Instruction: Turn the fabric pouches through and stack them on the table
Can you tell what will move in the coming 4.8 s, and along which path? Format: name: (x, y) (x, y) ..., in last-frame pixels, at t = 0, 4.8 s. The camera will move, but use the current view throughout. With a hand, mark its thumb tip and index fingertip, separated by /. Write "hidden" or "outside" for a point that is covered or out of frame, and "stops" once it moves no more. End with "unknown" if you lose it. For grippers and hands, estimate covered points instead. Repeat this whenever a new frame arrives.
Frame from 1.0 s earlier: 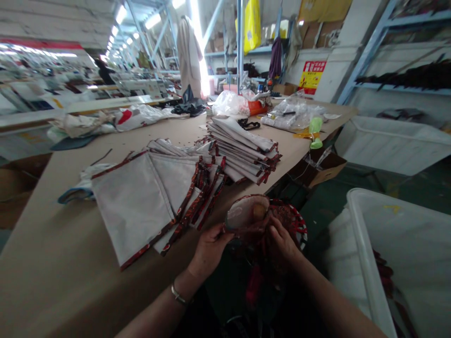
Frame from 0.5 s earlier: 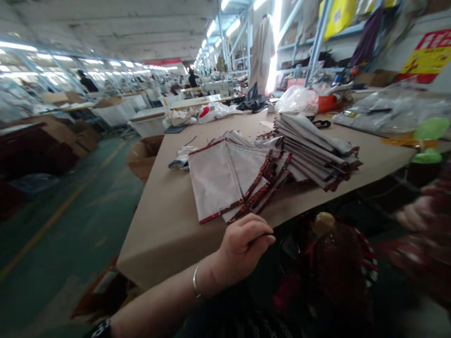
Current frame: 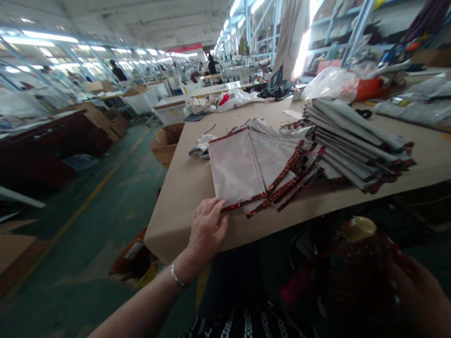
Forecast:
red patterned pouch with grey lining: (236, 172) (325, 238)
left hand: (224, 214)/(226, 202) (305, 231)/(299, 239)
right hand: (387, 261)/(389, 264) (344, 249)/(341, 238)

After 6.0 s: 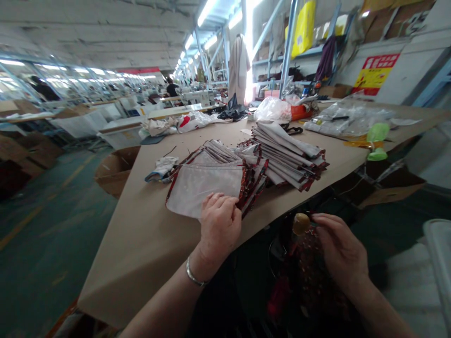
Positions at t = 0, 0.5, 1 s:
red patterned pouch with grey lining: (204, 190) (208, 221) (204, 202)
left hand: (232, 206)/(240, 204) (240, 259)/(254, 267) (203, 221)/(210, 216)
right hand: (319, 230)/(313, 221) (248, 216)/(242, 210) (254, 207)/(232, 191)

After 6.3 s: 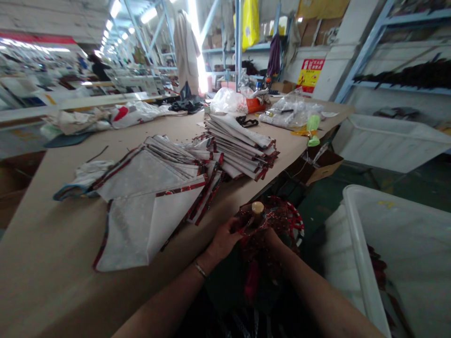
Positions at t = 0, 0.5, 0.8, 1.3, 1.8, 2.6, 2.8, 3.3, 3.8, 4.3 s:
red patterned pouch with grey lining: (258, 239) (273, 184) (275, 213) (277, 240) (267, 248) hidden hidden hidden hidden hidden
red patterned pouch with grey lining: (141, 225) (141, 225) (141, 225) (155, 223) (162, 223) (209, 260) (233, 276) (253, 268) (245, 280) (245, 282)
left hand: (247, 232)/(245, 226) (252, 199)/(252, 194) (186, 230)/(192, 232) (171, 206)/(171, 198) (172, 208)/(173, 203) (195, 289)/(200, 300) (229, 296)/(222, 257) (237, 259)/(238, 247) (232, 261)/(235, 253) (233, 257)/(234, 252)

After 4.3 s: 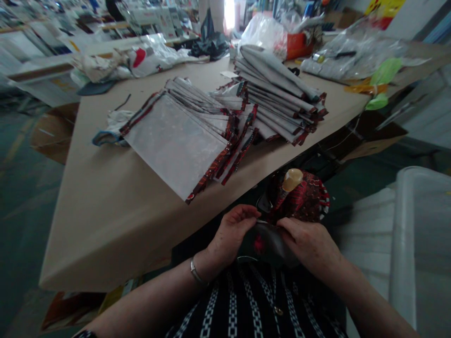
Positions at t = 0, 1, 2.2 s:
left hand: (258, 220)/(258, 215) (255, 224)/(263, 223) (248, 227)/(254, 233)
right hand: (281, 229)/(279, 232) (282, 230)/(278, 231) (273, 226)/(266, 220)

